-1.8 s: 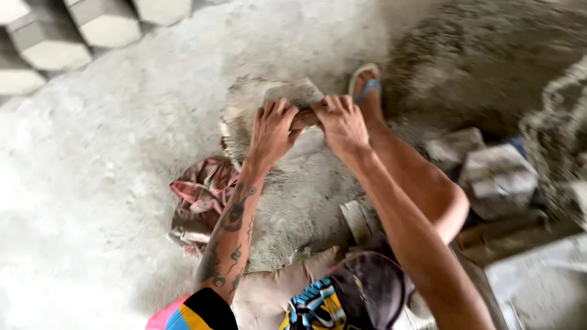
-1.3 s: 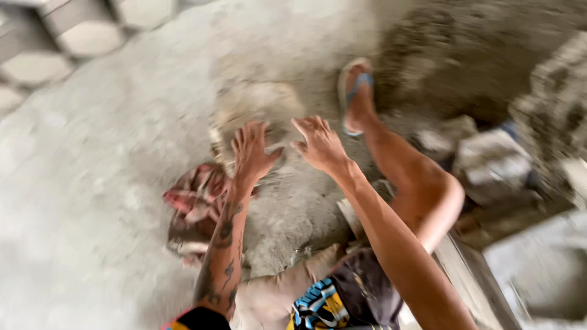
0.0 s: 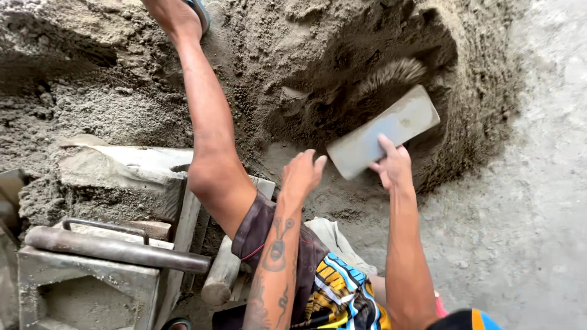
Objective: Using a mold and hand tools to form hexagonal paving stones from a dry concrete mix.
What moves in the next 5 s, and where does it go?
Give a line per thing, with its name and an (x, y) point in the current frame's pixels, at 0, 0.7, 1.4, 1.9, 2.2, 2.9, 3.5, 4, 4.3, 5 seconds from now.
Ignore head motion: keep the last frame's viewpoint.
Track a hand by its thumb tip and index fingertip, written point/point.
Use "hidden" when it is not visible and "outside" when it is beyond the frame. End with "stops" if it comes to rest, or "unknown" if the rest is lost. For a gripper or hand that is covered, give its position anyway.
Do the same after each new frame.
rectangular metal scraper plate: (383, 131) (348, 127) (338, 138) (320, 98) (95, 255) outside outside outside outside (310, 147)
left hand: (324, 160)/(312, 155) (327, 171)/(317, 166) (333, 168)/(323, 162) (210, 176)/(222, 159) outside outside outside outside outside (281, 164)/(250, 117)
right hand: (380, 134)/(386, 129) (346, 134)/(345, 135) (335, 148)/(335, 146) (323, 111)/(328, 107) (161, 206)/(165, 201) outside (73, 328)/(97, 301) (67, 317)/(96, 299) outside/(105, 313) (322, 135)/(322, 154)

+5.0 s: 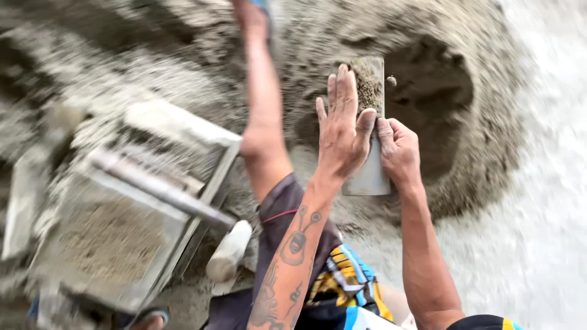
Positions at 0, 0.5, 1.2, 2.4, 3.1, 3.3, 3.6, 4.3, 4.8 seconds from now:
rectangular metal scraper plate: (368, 128) (404, 145) stops
hexagonal press lid with thick gray handle: (62, 310) (62, 310) (62, 310) outside (106, 248) (102, 250) (105, 246) (121, 247) (121, 247)
heavy steel pipe: (161, 190) (161, 190) (161, 190) (161, 190) (161, 190) (161, 190) (161, 190) (152, 240) (73, 298)
left hand: (368, 113)/(345, 77) (381, 130)/(355, 125) (79, 316)/(84, 314) (41, 320)/outside (136, 248)/(102, 241) (130, 253)/(101, 241) (128, 257)/(103, 240) (96, 273)/(77, 296) (99, 270)/(77, 291)
right hand: (380, 120)/(375, 138) (411, 123)/(415, 131) (187, 179)/(178, 177) (40, 318)/outside (139, 245)/(110, 230) (138, 243)/(111, 228) (145, 241)/(126, 221) (166, 270)/(185, 272) (85, 323)/(97, 317)

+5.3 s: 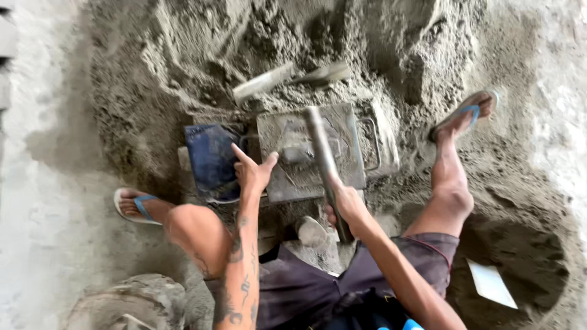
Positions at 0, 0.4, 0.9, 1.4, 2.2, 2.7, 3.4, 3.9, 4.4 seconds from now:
hexagonal press lid with thick gray handle: (308, 151) (308, 151) (308, 151) (308, 151) (308, 151) (311, 157) (319, 233) (328, 274) (322, 229)
heavy steel pipe: (328, 172) (339, 171) (320, 173) (323, 178) (389, 135) (389, 137) stops
square steel mold with hexagonal cavity: (310, 152) (310, 152) (310, 152) (310, 152) (310, 152) (309, 157) (317, 228) (318, 226) (308, 216)
left hand: (276, 151)/(232, 142) (277, 150)/(236, 142) (237, 141)/(246, 157) (241, 139)/(242, 155) (276, 145)/(238, 138) (239, 152)/(253, 172) (253, 215)/(261, 238) (260, 220)/(269, 234) (325, 241)/(315, 220)
right hand: (329, 168)/(328, 200) (340, 177)/(341, 206) (320, 166)/(319, 196) (331, 182)/(329, 209) (383, 159)/(390, 175) (362, 118)/(358, 121) (368, 191)/(367, 201) (356, 204)/(356, 210) (336, 233)/(329, 212)

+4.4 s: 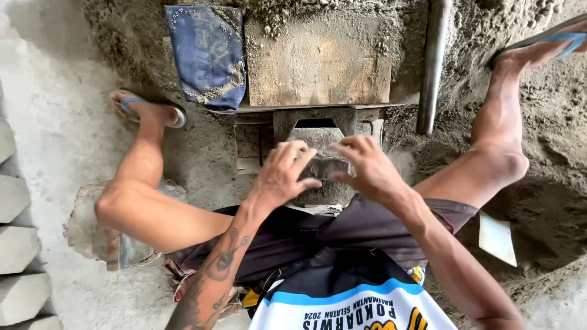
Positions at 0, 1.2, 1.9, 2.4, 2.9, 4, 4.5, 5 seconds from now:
hexagonal press lid with thick gray handle: (319, 163) (175, 34) (200, 42) (200, 42) (200, 42) hidden hidden hidden
fresh hexagonal concrete paver: (317, 165) (317, 165) (317, 165) (308, 165) (75, 68) hidden hidden hidden
left hand: (319, 178)/(313, 152) (209, 46)/(179, 37) (249, 140)/(266, 141) (260, 121)/(294, 129) (174, 103)/(210, 99) unknown
right hand: (335, 170)/(332, 145) (203, 39)/(185, 25) (413, 92)/(392, 107) (337, 48)/(309, 64) outside unknown

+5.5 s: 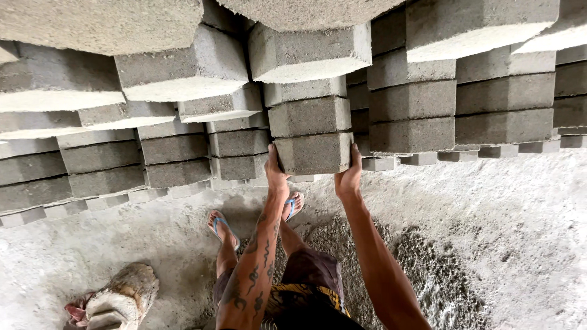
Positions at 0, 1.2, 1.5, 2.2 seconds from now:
thin hexagonal base plate: hidden hidden (316, 169) (319, 188)
left hand: (274, 145)/(287, 156) (263, 151)/(276, 151) (280, 167)/(286, 162) (274, 176)/(292, 187)
right hand: (354, 147)/(345, 139) (353, 146)/(341, 139) (360, 154)/(343, 153) (361, 189)/(344, 180)

